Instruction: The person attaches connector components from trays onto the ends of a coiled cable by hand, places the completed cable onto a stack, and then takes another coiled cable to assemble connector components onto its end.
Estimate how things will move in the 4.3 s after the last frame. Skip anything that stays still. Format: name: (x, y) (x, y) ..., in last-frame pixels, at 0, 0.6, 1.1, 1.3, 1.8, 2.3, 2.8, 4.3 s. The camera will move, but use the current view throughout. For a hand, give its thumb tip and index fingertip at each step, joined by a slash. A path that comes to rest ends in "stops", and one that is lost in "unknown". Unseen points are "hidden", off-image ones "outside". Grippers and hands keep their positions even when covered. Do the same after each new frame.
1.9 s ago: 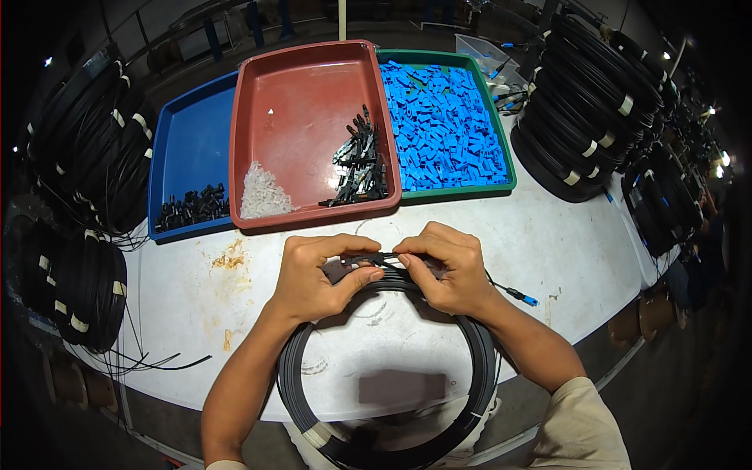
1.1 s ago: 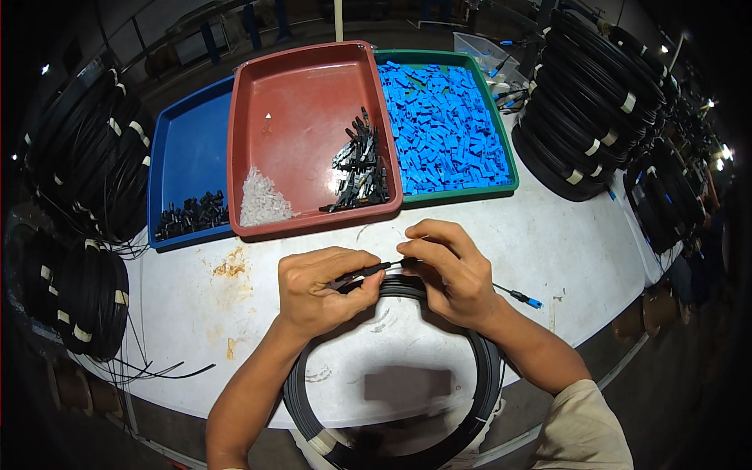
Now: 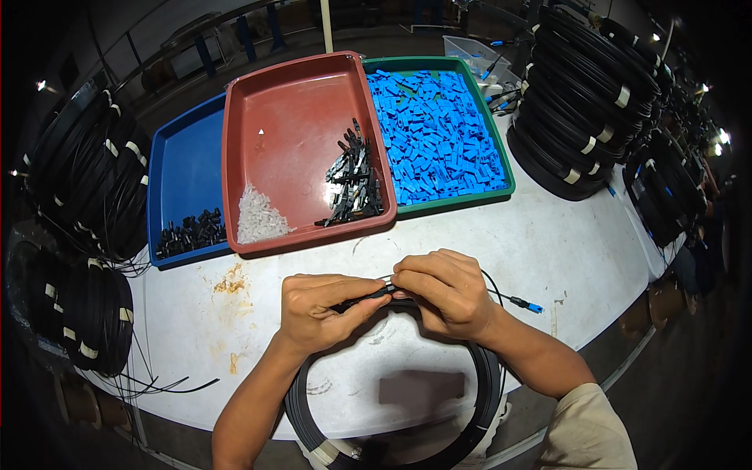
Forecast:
coiled black cable: (397, 304) (393, 305) (399, 305) (395, 305) (395, 305) (393, 299) (394, 300) (371, 302)
black connector body: (376, 293) (380, 291) (385, 286) (382, 289) (383, 289) (388, 280) (385, 276) (381, 286)
left hand: (382, 297)/(382, 282) (381, 297)/(381, 280) (383, 294)/(381, 280) (381, 294)/(381, 279) (380, 294)/(382, 278) (376, 285)/(376, 272) (368, 283)/(365, 273) (263, 206)/(269, 200)
right hand: (404, 293)/(399, 279) (403, 290)/(399, 279) (401, 288)/(398, 275) (398, 290)/(394, 277) (401, 289)/(397, 278) (395, 281)/(397, 268) (411, 275)/(400, 268) (417, 286)/(392, 279)

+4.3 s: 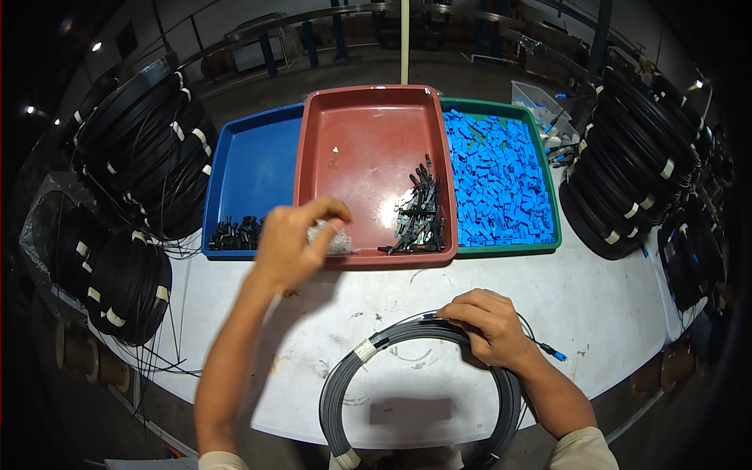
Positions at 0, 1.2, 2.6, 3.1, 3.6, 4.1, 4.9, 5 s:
coiled black cable: (421, 329) (425, 328) (439, 329) stops
black connector body: (432, 316) (441, 307) (441, 300) (438, 301) (438, 314) (433, 322) (427, 324) (427, 323)
small clear plastic cap: hidden (349, 231) (428, 299) (427, 299) (424, 316) hidden hidden hidden
left hand: (337, 223)/(343, 218) (347, 237)/(348, 226) (418, 305)/(422, 295) (420, 304)/(422, 296) (422, 320)/(426, 303) (418, 322)/(428, 316) stops

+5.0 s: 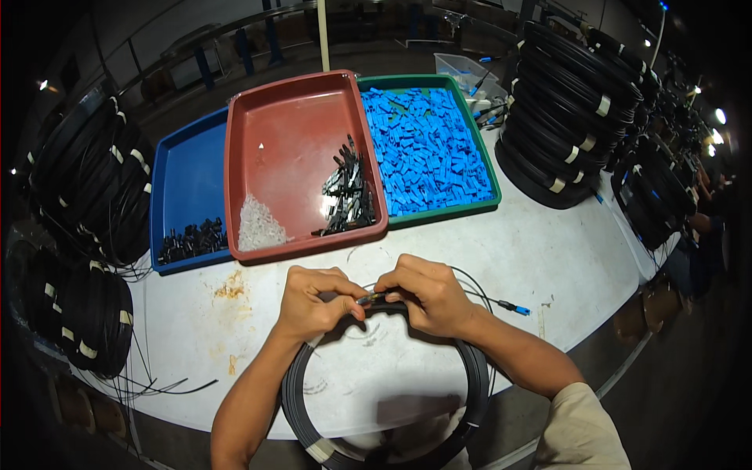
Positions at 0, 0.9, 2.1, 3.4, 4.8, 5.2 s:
black connector body: (372, 298) (365, 287) (365, 301) (365, 303) (374, 275) (377, 283)
small clear plastic cap: hidden (349, 288) (352, 302) (351, 304) hidden hidden
left hand: (360, 302)/(368, 295) (342, 245)/(350, 224) (411, 152)/(428, 138) (417, 136)/(424, 132) (358, 278)/(359, 265) (363, 283)/(369, 269)
right hand: (397, 292)/(387, 286) (380, 290)/(376, 283) (383, 306)/(381, 300) (381, 308)/(378, 298) (392, 287)/(383, 275) (391, 294)/(384, 280)

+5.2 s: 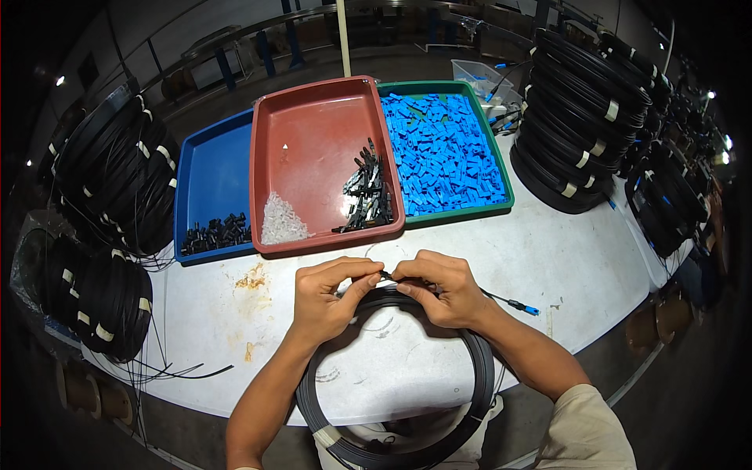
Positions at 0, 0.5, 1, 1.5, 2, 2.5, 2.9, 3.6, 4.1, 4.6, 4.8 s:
black connector body: (388, 277) (387, 278) (384, 274) (387, 269) (407, 255) (399, 264) (396, 269) (404, 268) (398, 275) (394, 285) (397, 282)
blue connector housing: hidden hidden hidden hidden (367, 262) (369, 269) (373, 275) (381, 277) (376, 280) (378, 290) (378, 289)
left hand: (375, 277)/(380, 264) (374, 279)/(379, 267) (372, 274)/(376, 261) (372, 272)/(373, 254) (366, 272)/(360, 261) (371, 278)/(351, 232) (375, 284)/(354, 237) (375, 288)/(357, 244) (379, 288)/(358, 242) (385, 294)/(372, 242) (383, 294)/(370, 245)
right hand: (401, 288)/(395, 275) (397, 290)/(393, 279) (399, 289)/(394, 275) (402, 283)/(394, 266) (421, 258)/(418, 248) (417, 265)/(411, 255) (416, 268)/(408, 258) (403, 273)/(412, 260) (408, 277)/(411, 269) (401, 283)/(409, 278) (405, 282)/(413, 276)

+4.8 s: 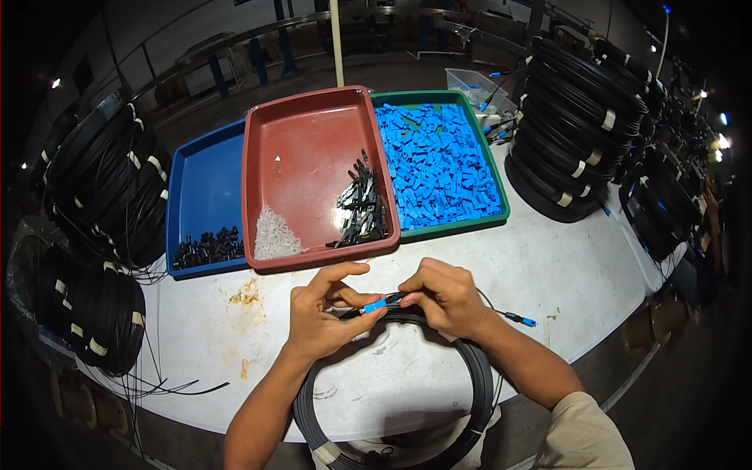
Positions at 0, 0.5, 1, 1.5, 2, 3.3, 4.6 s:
left hand: (380, 310)/(366, 262) (382, 314)/(378, 277) (380, 311)/(375, 291) (376, 310)/(371, 295) (379, 312)/(375, 297) (382, 314)/(384, 304) (382, 315)/(382, 304)

